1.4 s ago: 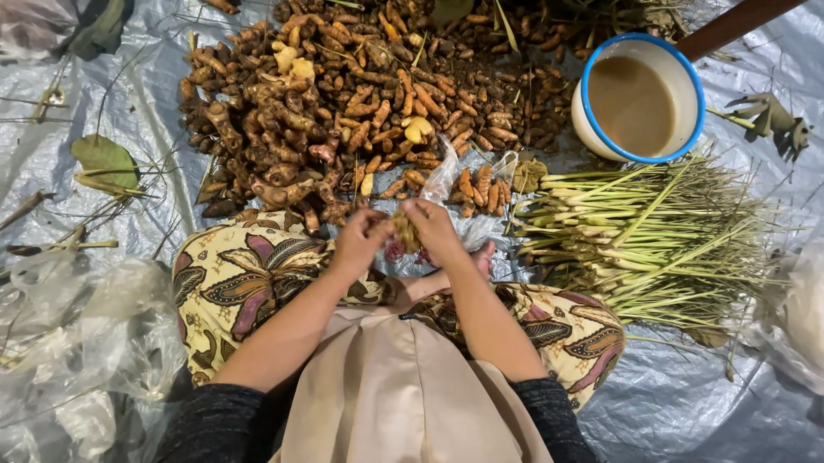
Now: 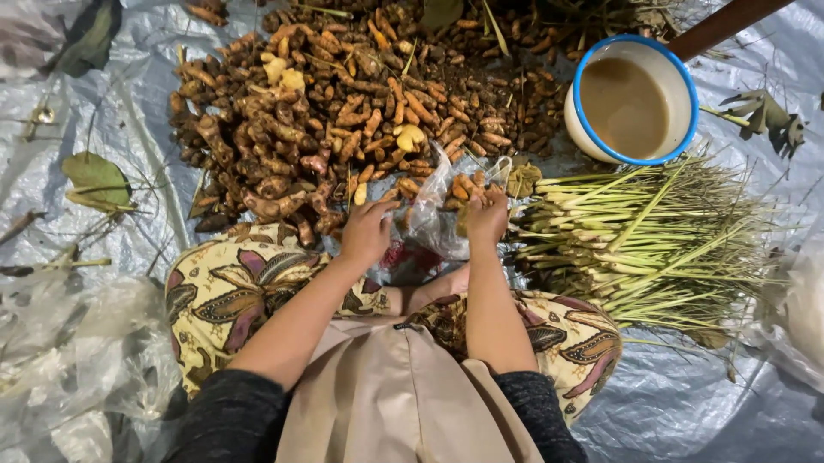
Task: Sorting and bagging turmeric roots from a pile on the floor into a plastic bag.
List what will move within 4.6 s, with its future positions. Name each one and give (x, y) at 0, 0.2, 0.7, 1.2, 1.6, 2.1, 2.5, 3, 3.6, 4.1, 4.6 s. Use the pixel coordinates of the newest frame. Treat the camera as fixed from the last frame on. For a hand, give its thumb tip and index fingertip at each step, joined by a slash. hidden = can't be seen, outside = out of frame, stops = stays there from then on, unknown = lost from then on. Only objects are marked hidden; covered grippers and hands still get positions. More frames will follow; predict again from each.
yellow-brown stained rag: (465, 219) (473, 211) (493, 192) (369, 246) (405, 249) (413, 259) (403, 261) (418, 256) (412, 255) (400, 278) (420, 262)
slender orange turmeric root: (389, 195) (390, 193) (392, 189) (357, 235) (389, 249) (394, 255) (392, 242) (404, 237) (392, 240) (394, 245) (398, 250)
left hand: (390, 221)/(398, 205) (412, 201)/(426, 178) (387, 196)/(383, 187) (354, 240)/(357, 232) (394, 258)/(385, 242) (402, 263)/(399, 249) (393, 247)/(396, 243) (394, 249)/(395, 234) (385, 242)/(382, 228) (387, 253)/(380, 226) (401, 257)/(403, 242)
right hand: (474, 198)/(488, 195) (481, 190)/(499, 190) (502, 182)/(520, 171) (364, 235)/(362, 216) (414, 226)/(405, 225) (419, 224)/(408, 233) (388, 253)/(391, 224) (418, 232)/(406, 215) (405, 241)/(408, 242) (397, 247)/(395, 232) (434, 224)/(423, 234)

